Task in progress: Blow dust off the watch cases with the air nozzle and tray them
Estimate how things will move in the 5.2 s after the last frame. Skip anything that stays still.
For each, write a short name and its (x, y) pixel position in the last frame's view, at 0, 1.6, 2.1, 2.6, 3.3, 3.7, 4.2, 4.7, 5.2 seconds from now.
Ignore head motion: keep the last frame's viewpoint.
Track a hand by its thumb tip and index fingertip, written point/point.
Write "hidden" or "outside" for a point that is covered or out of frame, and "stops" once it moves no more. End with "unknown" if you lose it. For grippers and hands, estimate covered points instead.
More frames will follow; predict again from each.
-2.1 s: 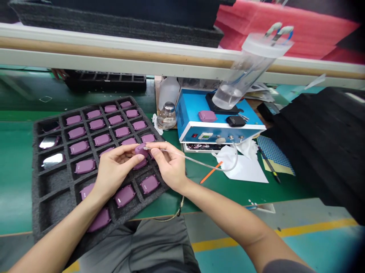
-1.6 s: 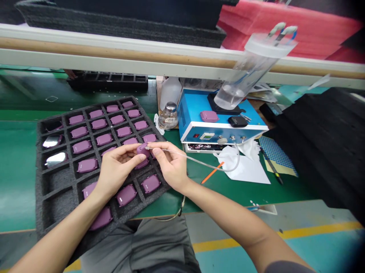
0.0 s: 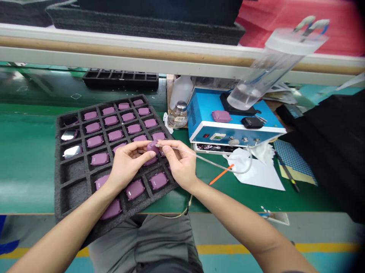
air nozzle with clear hose: (161, 146) hidden (158, 160) (158, 152) (157, 151) (157, 150) (156, 151) (158, 148) (158, 148)
purple watch case: (153, 148) hidden (76, 197) stops
purple watch case: (72, 152) hidden (73, 163) (137, 150) (149, 154) (149, 153) (148, 153) (150, 150) (150, 150)
left hand: (158, 154)/(153, 143) (96, 214)/(103, 202) (77, 167)/(82, 157) (139, 151)/(139, 140) (156, 159)/(152, 147) (156, 159)/(152, 147) (156, 159)/(152, 147) (156, 157)/(151, 145) (156, 156)/(151, 145)

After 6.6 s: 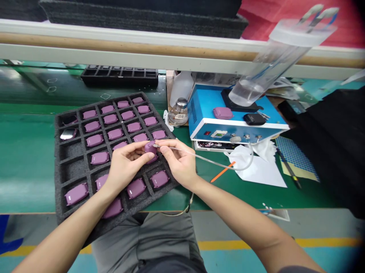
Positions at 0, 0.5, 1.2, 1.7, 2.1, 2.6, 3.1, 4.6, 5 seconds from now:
air nozzle with clear hose: (159, 146) (159, 146) (159, 146) (159, 146) (161, 151) (159, 157) (161, 157) (159, 149) (159, 149)
purple watch case: (151, 149) (151, 149) (151, 148) (151, 149) (148, 149) (75, 170) stops
purple watch case: (68, 134) (68, 134) (68, 134) (68, 134) (68, 134) (68, 134) (77, 134) (151, 151) (151, 151)
left hand: (157, 156)/(152, 143) (157, 155)/(152, 143) (156, 155)/(152, 143) (157, 155)/(152, 143) (145, 155)/(144, 141) (70, 167)/(79, 159) (83, 136)/(84, 131) (158, 159)/(154, 145) (157, 159)/(154, 144)
right hand: (162, 147)/(158, 146) (161, 147)/(158, 145) (161, 147)/(158, 146) (161, 146)/(158, 146) (164, 152)/(163, 149) (163, 155)/(162, 152) (168, 151)/(163, 151) (166, 151)/(161, 148) (165, 150)/(160, 148)

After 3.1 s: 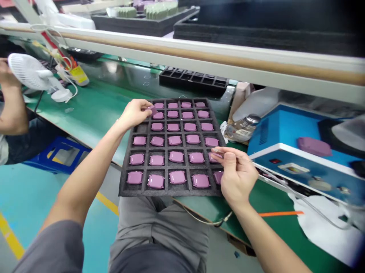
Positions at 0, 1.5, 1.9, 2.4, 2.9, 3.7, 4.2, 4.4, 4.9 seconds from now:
air nozzle with clear hose: (217, 154) (219, 146) (218, 146) (222, 143) stops
purple watch case: (152, 111) (209, 145) stops
left hand: (155, 114)/(156, 111) (213, 154)/(211, 141) (212, 154)/(211, 141) stops

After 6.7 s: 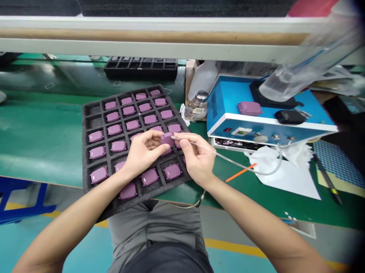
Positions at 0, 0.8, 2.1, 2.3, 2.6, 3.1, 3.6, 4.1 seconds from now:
purple watch case: (167, 140) (165, 139) (172, 134) stops

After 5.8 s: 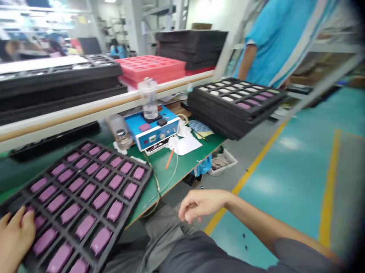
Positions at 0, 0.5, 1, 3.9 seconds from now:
purple watch case: (244, 105) (248, 104) (178, 115) hidden
right hand: (184, 220)/(179, 220) (241, 105)/(247, 108) (180, 119)/(181, 115) unknown

